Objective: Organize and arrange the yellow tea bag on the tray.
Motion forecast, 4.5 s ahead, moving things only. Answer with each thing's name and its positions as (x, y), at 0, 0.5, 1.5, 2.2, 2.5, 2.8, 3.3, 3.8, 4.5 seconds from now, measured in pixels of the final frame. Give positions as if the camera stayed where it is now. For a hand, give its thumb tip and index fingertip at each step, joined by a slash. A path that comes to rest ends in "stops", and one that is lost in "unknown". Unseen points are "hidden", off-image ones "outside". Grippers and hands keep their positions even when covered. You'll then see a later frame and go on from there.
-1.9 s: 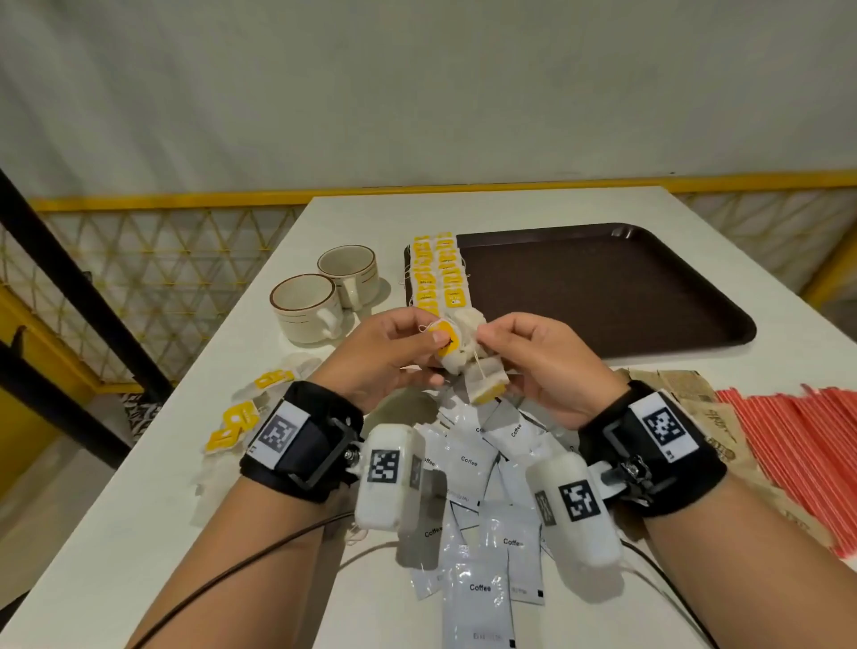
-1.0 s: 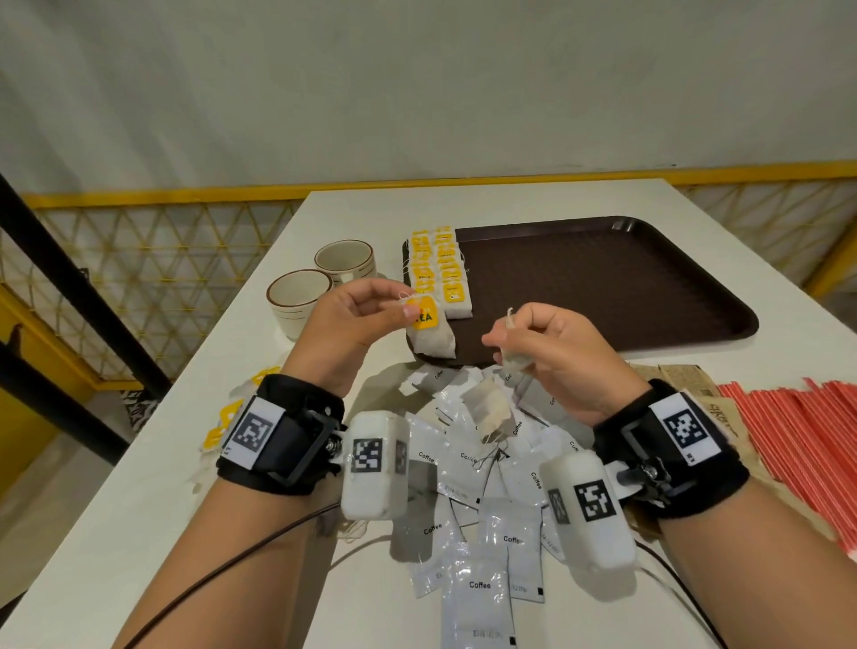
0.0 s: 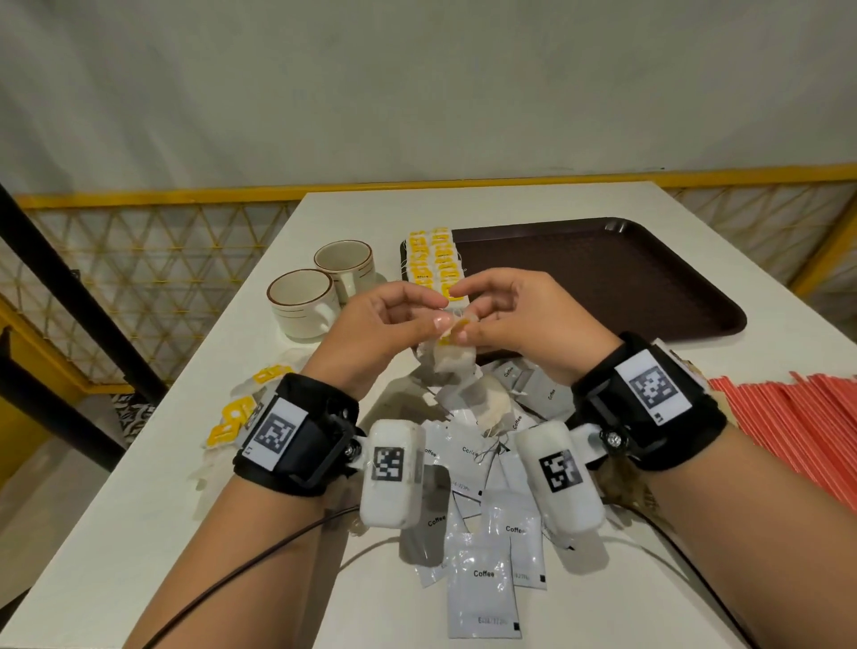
tea bag with yellow tag: (439, 337) (411, 311) (471, 299) (465, 299) (457, 294) (457, 299) (461, 303) hidden hidden
tea bag with yellow tag: (457, 345) (417, 319) (494, 305) (468, 321) (466, 323) (464, 325) (466, 325) (467, 321) (460, 328)
left hand: (448, 322)/(445, 304) (408, 308)/(398, 286) (465, 294)/(470, 286) (447, 293)/(453, 286) (444, 287)/(451, 282) (446, 292)/(453, 289) (442, 278)/(438, 283) (458, 305)/(456, 307) (445, 295)/(434, 295)
right hand: (453, 342)/(448, 300) (508, 389)/(499, 375) (492, 299)/(492, 295) (477, 310)/(485, 300) (473, 317)/(473, 305) (474, 319)/(472, 304) (483, 299)/(483, 297) (468, 327)/(484, 300) (461, 342)/(467, 327)

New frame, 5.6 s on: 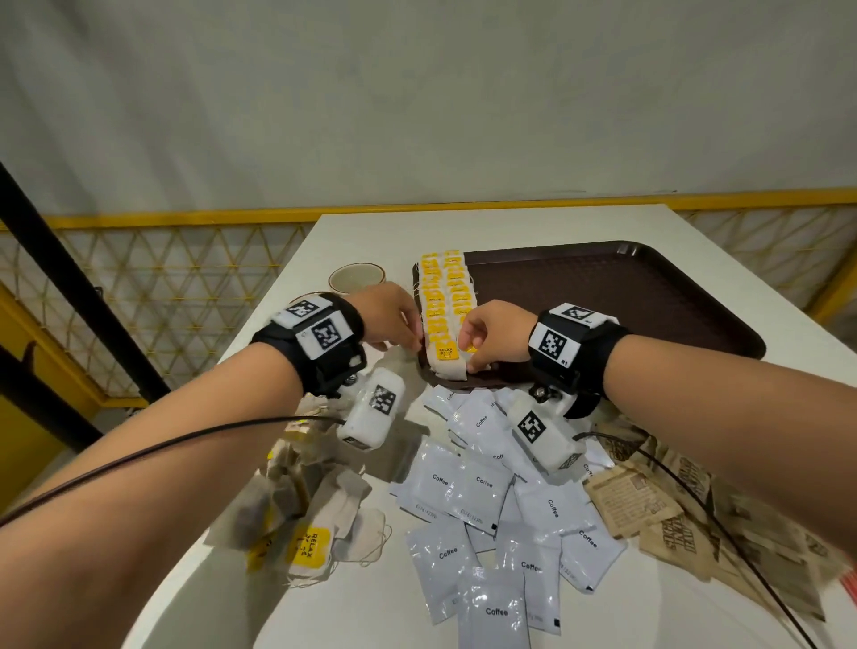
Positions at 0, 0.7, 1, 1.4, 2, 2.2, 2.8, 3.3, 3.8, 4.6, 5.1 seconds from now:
tea bag with yellow tag: hidden hidden (334, 392) (395, 378) (481, 358) (481, 357) (481, 364) (475, 366) (475, 359) hidden hidden
bunch of yellow-tagged tea bags: hidden hidden hidden hidden hidden hidden hidden hidden (294, 452) (389, 367) (564, 361)
tea bag with yellow tag: hidden hidden hidden hidden hidden hidden hidden hidden (258, 424) (322, 335) (501, 327)
left hand: (421, 345)/(417, 339) (352, 410)/(352, 394) (348, 380)/(349, 384) (466, 348)/(466, 345) (469, 350)/(462, 348) (460, 348)/(455, 346) (448, 358)/(447, 343) (404, 361)/(404, 348) (259, 462)/(294, 401) (330, 326)/(325, 323) (507, 317)/(509, 321)
right hand: (464, 367)/(462, 350) (468, 359)/(463, 353) (463, 354)/(457, 350) (455, 335)/(438, 322) (469, 350)/(467, 338) (483, 345)/(486, 322) (476, 366)/(475, 357) (464, 365)/(469, 356) (322, 523)/(266, 449) (378, 379)/(367, 359) (541, 360)/(548, 336)

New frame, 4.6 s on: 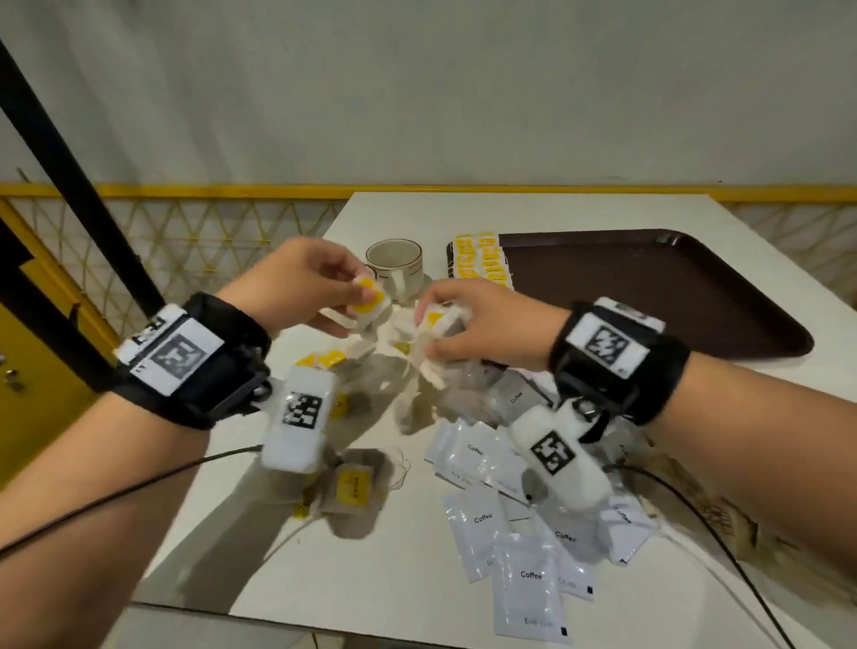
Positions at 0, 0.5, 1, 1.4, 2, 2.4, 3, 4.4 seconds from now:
bunch of yellow-tagged tea bags: (437, 335) (636, 341) (655, 378) (648, 383) (628, 389) (644, 419) stops
tea bag with yellow tag: (368, 302) (547, 303) (547, 331) (545, 337) (539, 338) (545, 336) (548, 328) (563, 339)
tea bag with yellow tag: hidden hidden hidden hidden hidden (620, 374) (620, 374) (627, 347)
left hand: (376, 294)/(371, 290) (553, 293)/(557, 297) (550, 320)/(556, 327) (543, 311)/(556, 311) (549, 310)/(535, 308) (541, 332)/(540, 317) (545, 313)/(549, 312) (559, 323)/(564, 325)
right hand: (421, 348)/(412, 327) (585, 339)/(595, 315) (599, 363)/(595, 335) (600, 368)/(582, 336) (577, 372)/(564, 350) (621, 334)/(587, 332) (634, 346)/(625, 338) (629, 340)/(615, 331)

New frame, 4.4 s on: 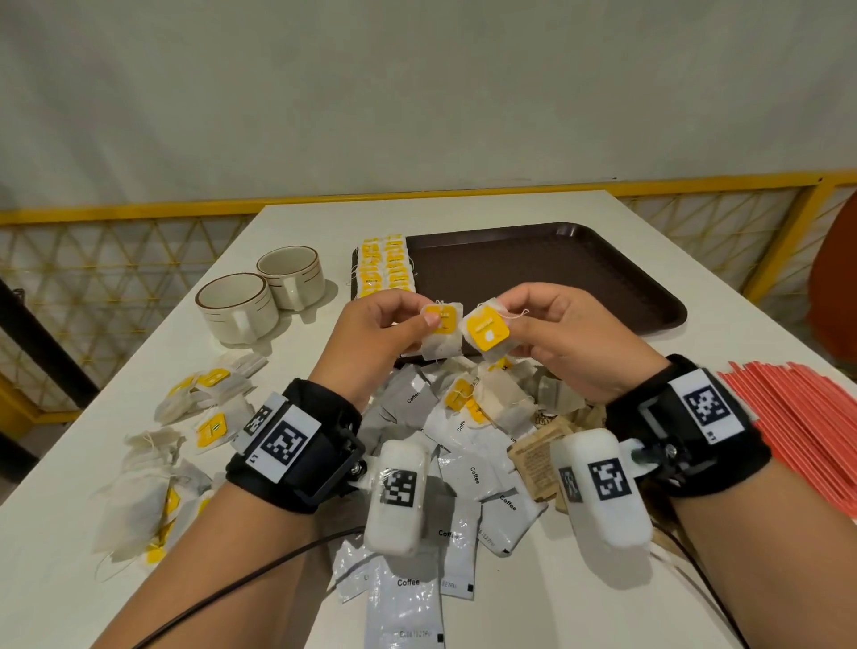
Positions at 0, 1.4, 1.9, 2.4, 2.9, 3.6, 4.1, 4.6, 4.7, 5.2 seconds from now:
tea bag with yellow tag: (441, 329) (472, 349) (469, 334) (466, 337) (430, 364) (403, 327) (422, 328) (440, 335) (439, 336) (413, 327)
tea bag with yellow tag: (486, 328) (479, 343) (474, 332) (470, 337) hidden hidden hidden hidden hidden hidden
tea bag with yellow tag: hidden hidden hidden hidden (463, 400) (460, 398) (445, 345) (449, 328) (446, 332) hidden
left hand: (436, 313)/(439, 314) (473, 316)/(484, 311) (450, 314)/(469, 298) (447, 309)/(464, 292) (436, 363)/(435, 346) (396, 312)/(396, 307) (429, 317)/(426, 300) (421, 313)/(422, 303) (421, 309)/(423, 300) (410, 318)/(397, 286)
right hand: (493, 321)/(482, 315) (484, 353)/(491, 335) (476, 341)/(479, 327) (476, 346)/(479, 332) (601, 413)/(568, 393) (452, 396)/(438, 381) (441, 341)/(431, 315) (449, 319)/(439, 281) (442, 324)/(433, 289) (499, 397)/(493, 378)

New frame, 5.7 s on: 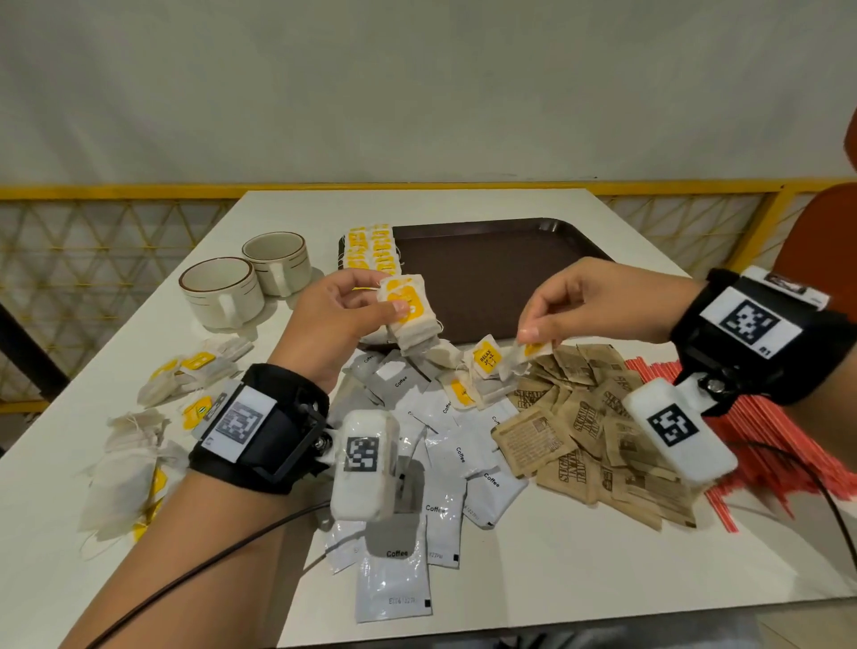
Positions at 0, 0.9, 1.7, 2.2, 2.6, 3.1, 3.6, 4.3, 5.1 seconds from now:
tea bag with yellow tag: (411, 312) (411, 313) (414, 319) (420, 323) (430, 336) (436, 337) (407, 315) (426, 328) (426, 307)
tea bag with yellow tag: (530, 351) (517, 335) (513, 356) (526, 346) (451, 337) (437, 320) hidden hidden hidden
tea bag with yellow tag: hidden hidden hidden hidden hidden (491, 360) (510, 327) (435, 311) (429, 295)
left hand: (404, 305)/(394, 278) (405, 305)/(394, 282) (408, 311)/(398, 288) (415, 317)/(406, 297) (434, 330)/(431, 309) (433, 320)/(425, 296) (396, 302)/(384, 278) (413, 316)/(405, 293) (423, 290)/(414, 262)
right hand: (520, 339)/(519, 340) (513, 330)/(469, 301) (510, 352)/(495, 338) (524, 334)/(517, 326) (455, 331)/(440, 300) (460, 315)/(442, 283) (508, 328)/(520, 327) (445, 307)/(438, 285) (433, 274)/(430, 268)

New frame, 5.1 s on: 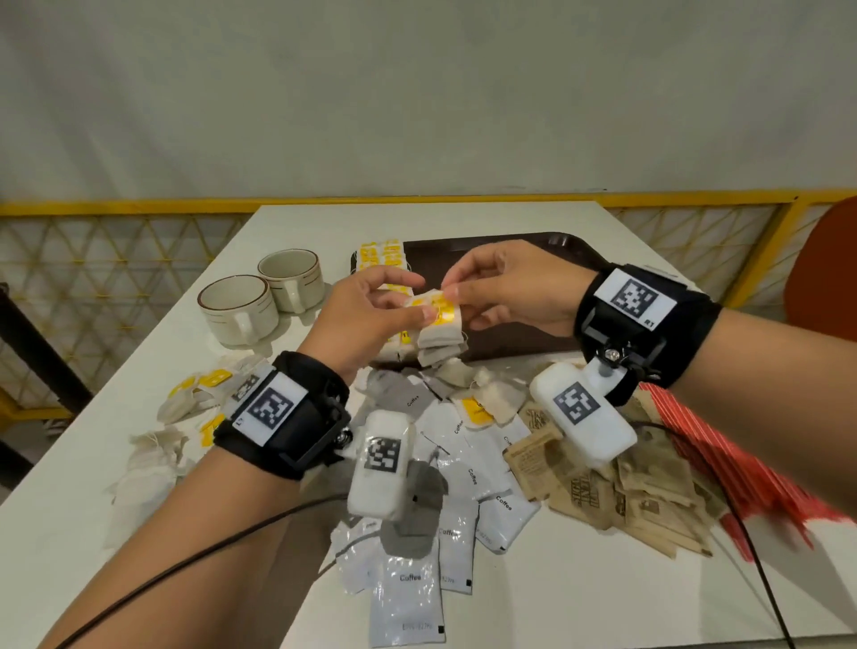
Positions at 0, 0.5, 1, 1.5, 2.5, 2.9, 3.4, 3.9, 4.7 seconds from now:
tea bag with yellow tag: (438, 328) (425, 225) (425, 238) (425, 251) (420, 253) stops
left hand: (435, 312)/(426, 284) (427, 221)/(416, 206) (413, 237)/(421, 225) (410, 227)/(412, 230) (402, 226)/(404, 227) (402, 227)/(405, 224) (402, 224)/(406, 223) (407, 229)/(403, 234) (410, 229)/(399, 234)
right hand: (445, 296)/(442, 290) (436, 216)/(440, 216) (435, 243)/(437, 228) (445, 247)/(437, 237) (420, 245)/(423, 231) (420, 238)/(422, 231) (420, 242)/(424, 234) (422, 248)/(423, 238) (425, 257)/(428, 244)

